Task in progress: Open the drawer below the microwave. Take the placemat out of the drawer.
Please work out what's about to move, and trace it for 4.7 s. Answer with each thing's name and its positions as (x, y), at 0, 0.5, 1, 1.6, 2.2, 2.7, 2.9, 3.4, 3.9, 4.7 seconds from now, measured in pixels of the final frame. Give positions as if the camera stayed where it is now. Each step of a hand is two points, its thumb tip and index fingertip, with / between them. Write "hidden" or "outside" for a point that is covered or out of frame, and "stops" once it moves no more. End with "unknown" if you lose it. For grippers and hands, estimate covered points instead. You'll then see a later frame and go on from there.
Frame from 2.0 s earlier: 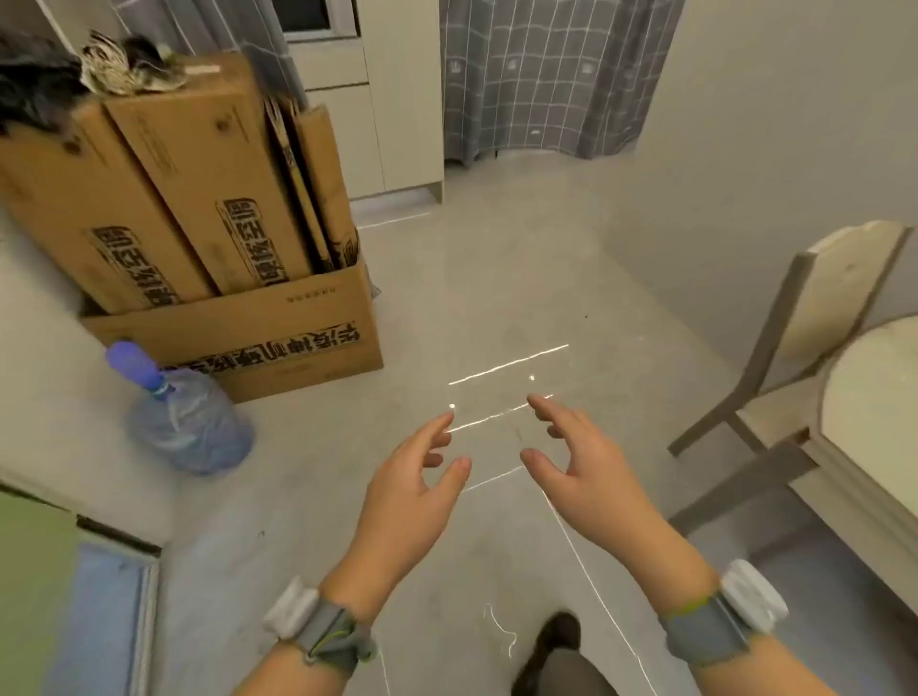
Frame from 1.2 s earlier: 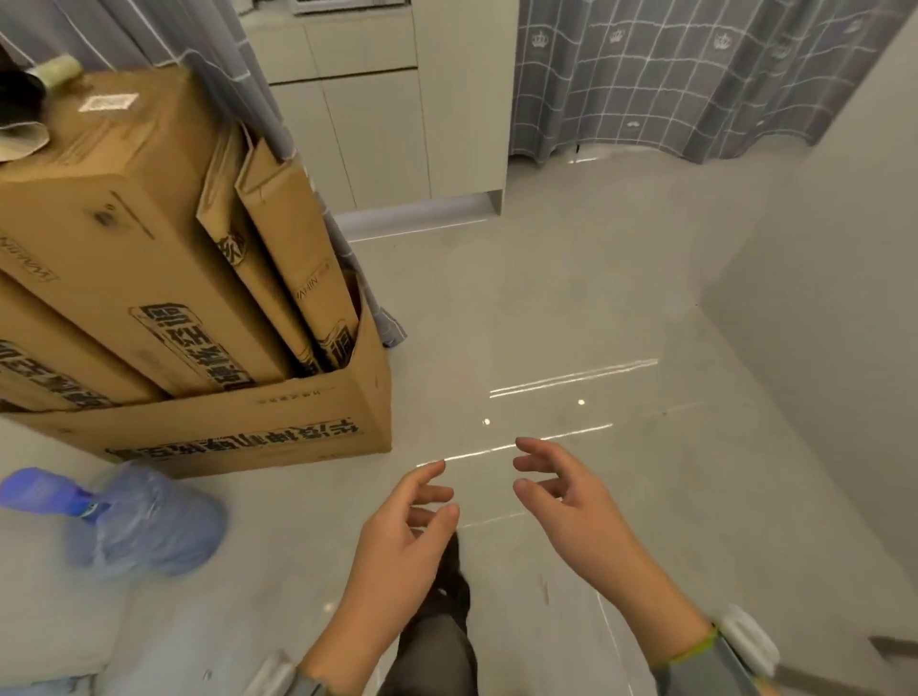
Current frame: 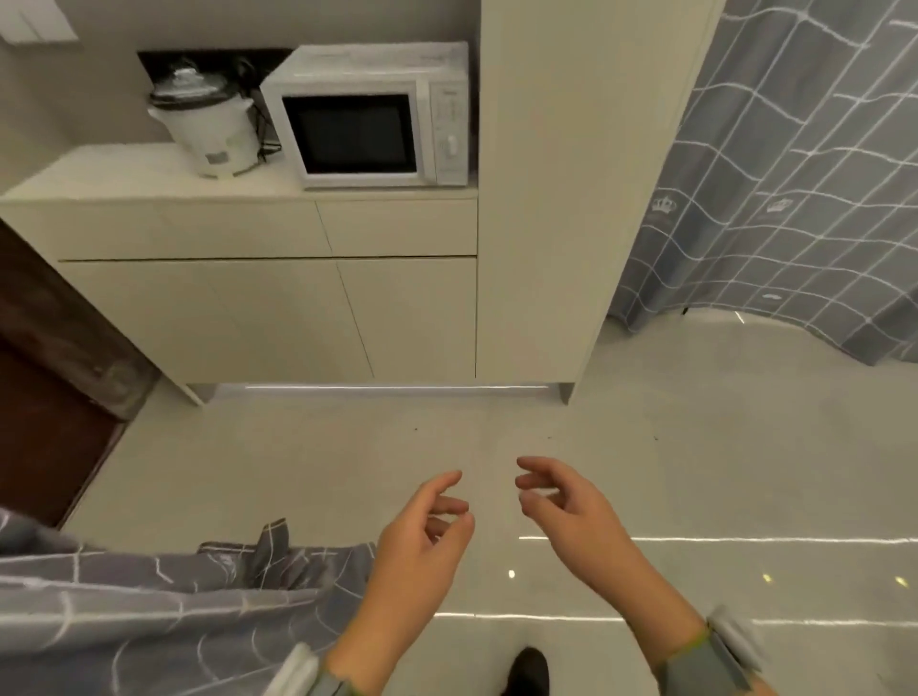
cream cabinet drawer: (399, 227) (399, 227) (399, 227) (408, 245) (393, 256) (394, 273) (396, 274) (386, 268) (383, 258) (391, 225)
round tan placemat: hidden hidden hidden hidden (408, 203) (408, 203) (408, 203) (402, 249) (393, 236) (420, 198)
round mustard yellow placemat: hidden hidden hidden hidden (411, 252) (411, 252) (411, 252) (405, 273) (389, 250) (417, 224)
left hand: (466, 519)/(466, 481) (412, 322)/(403, 301) (386, 215)/(383, 199) (370, 221)/(367, 189) (380, 223)/(365, 221) (381, 255)/(366, 270) (379, 259)/(366, 277) (374, 268)/(363, 274) (365, 258)/(362, 257) (361, 205)/(346, 218)
right hand: (524, 497)/(516, 466) (457, 312)/(452, 295) (428, 222)/(429, 222) (473, 249)/(465, 243) (479, 275)/(459, 276) (497, 214)/(475, 229) (455, 197)/(453, 206) (411, 251)/(445, 257) (415, 253)/(412, 251) (446, 215)/(441, 214)

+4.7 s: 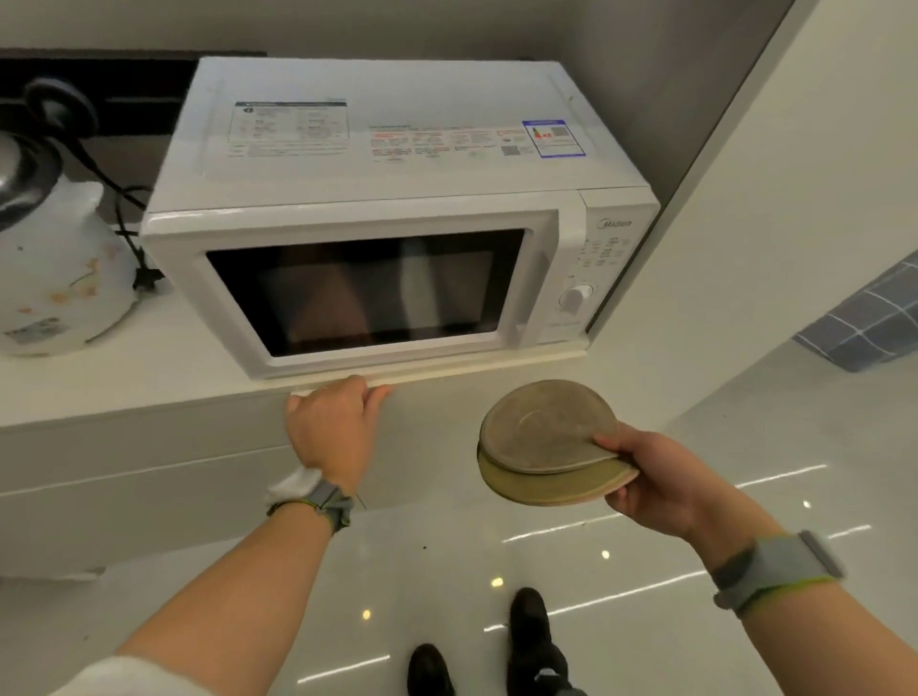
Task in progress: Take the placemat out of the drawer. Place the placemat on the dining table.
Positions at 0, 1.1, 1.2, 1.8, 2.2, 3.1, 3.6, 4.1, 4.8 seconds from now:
round tan placemat: (546, 426) outside hidden hidden hidden hidden hidden hidden hidden
round mustard yellow placemat: (552, 487) outside hidden hidden hidden hidden hidden hidden hidden
left hand: (387, 388)/(362, 419) outside outside unknown
right hand: (590, 444)/(574, 435) outside unknown

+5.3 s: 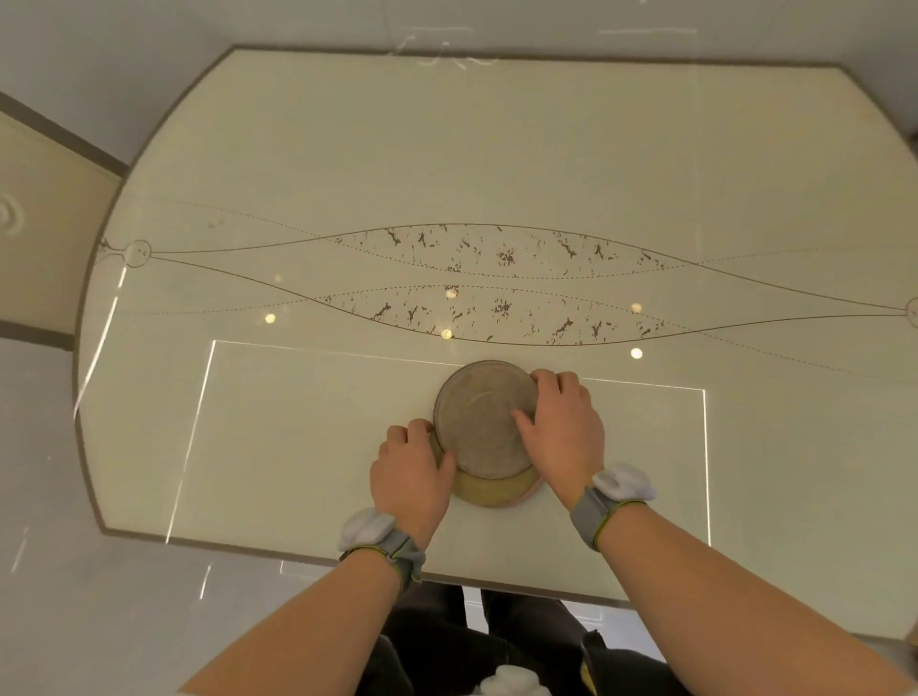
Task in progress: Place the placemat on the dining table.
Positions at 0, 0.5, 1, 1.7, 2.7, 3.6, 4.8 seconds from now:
round tan placemat: (486, 418) (505, 426) (535, 444) (341, 326) (331, 169) (385, 118) (385, 118)
round dark gray placemat: hidden (455, 388) (475, 414) (270, 320) (197, 280) (202, 283) (196, 277)
round mustard yellow placemat: (491, 489) (491, 489) (491, 489) (491, 489) (491, 489) (491, 489) (487, 445)
left hand: (452, 454)/(429, 436) (442, 416)/(427, 405) (433, 414)/(434, 408) (202, 346)/(202, 321) (265, 264)/(234, 233) (297, 262)/(250, 215) (446, 447)/(425, 447)
right hand: (515, 412)/(535, 383) (561, 428)/(564, 427) (599, 441)/(584, 431) (373, 321)/(355, 311) (366, 184)/(350, 161) (429, 130)/(440, 118) (569, 439)/(554, 426)

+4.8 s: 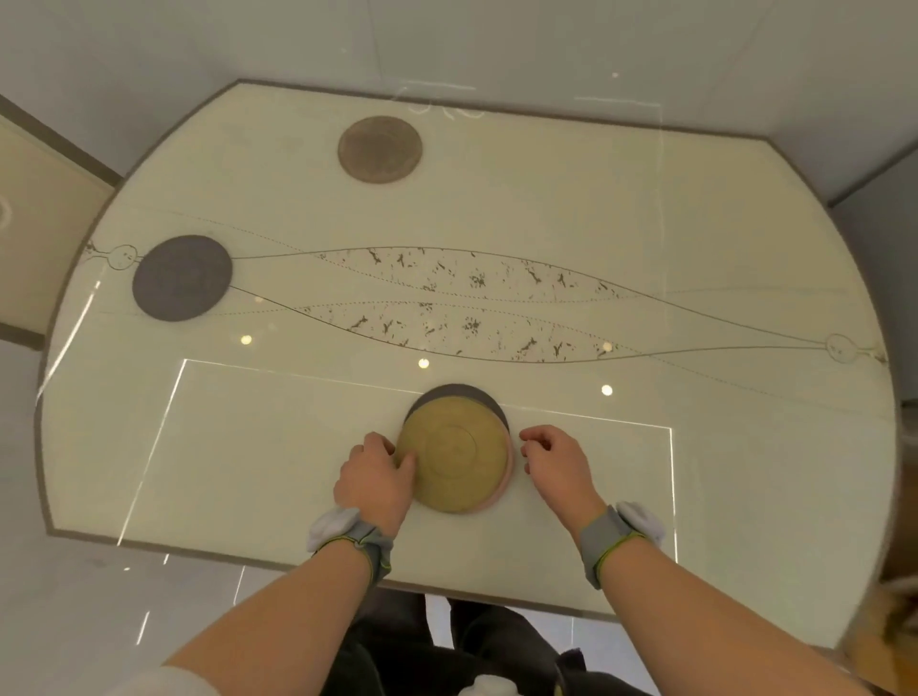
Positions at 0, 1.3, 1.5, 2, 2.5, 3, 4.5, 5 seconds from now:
round mustard yellow placemat: (452, 453) (406, 466) (437, 439) (633, 348) (695, 280) (665, 172) (631, 187) (631, 187)
round pink placemat: (508, 466) (471, 468) (505, 456) (764, 343) (780, 357) (801, 350) (774, 361) (774, 361)
round green placemat: hidden (435, 469) (435, 469) (435, 469) hidden hidden (460, 449) (451, 456)
left hand: (413, 453)/(392, 453) (345, 511)/(359, 481) (381, 484)/(393, 453) (583, 381)/(591, 356) (650, 314)/(654, 287) (638, 210)/(629, 192) (436, 456)/(403, 455) (407, 469)/(400, 481)
right hand: (529, 448)/(516, 436) (501, 478)/(495, 466) (536, 442)/(533, 437) (810, 365)/(799, 352) (823, 358)/(829, 343) (707, 325)/(733, 285) (524, 416)/(520, 403) (501, 408)/(501, 419)

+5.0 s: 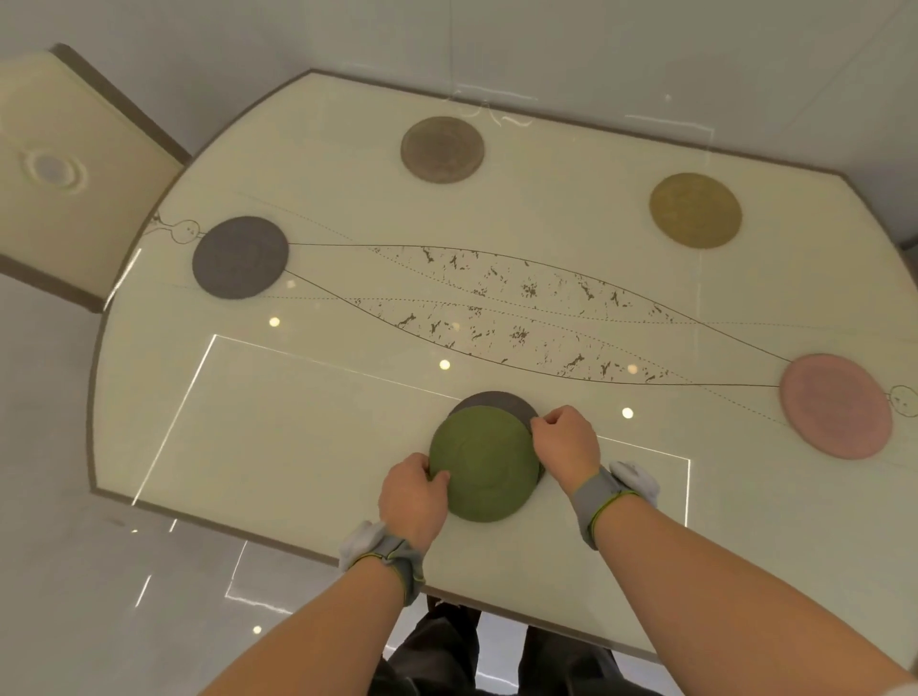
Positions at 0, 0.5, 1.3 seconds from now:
round green placemat: (485, 462) (370, 437) (351, 438)
round dark gray placemat: (496, 402) (505, 454) (596, 473)
left hand: (440, 471)/(431, 482) (322, 446)/(332, 442) (474, 512)/(458, 463)
right hand: (541, 420)/(539, 431) (547, 463)/(549, 461) (651, 481)/(645, 472)

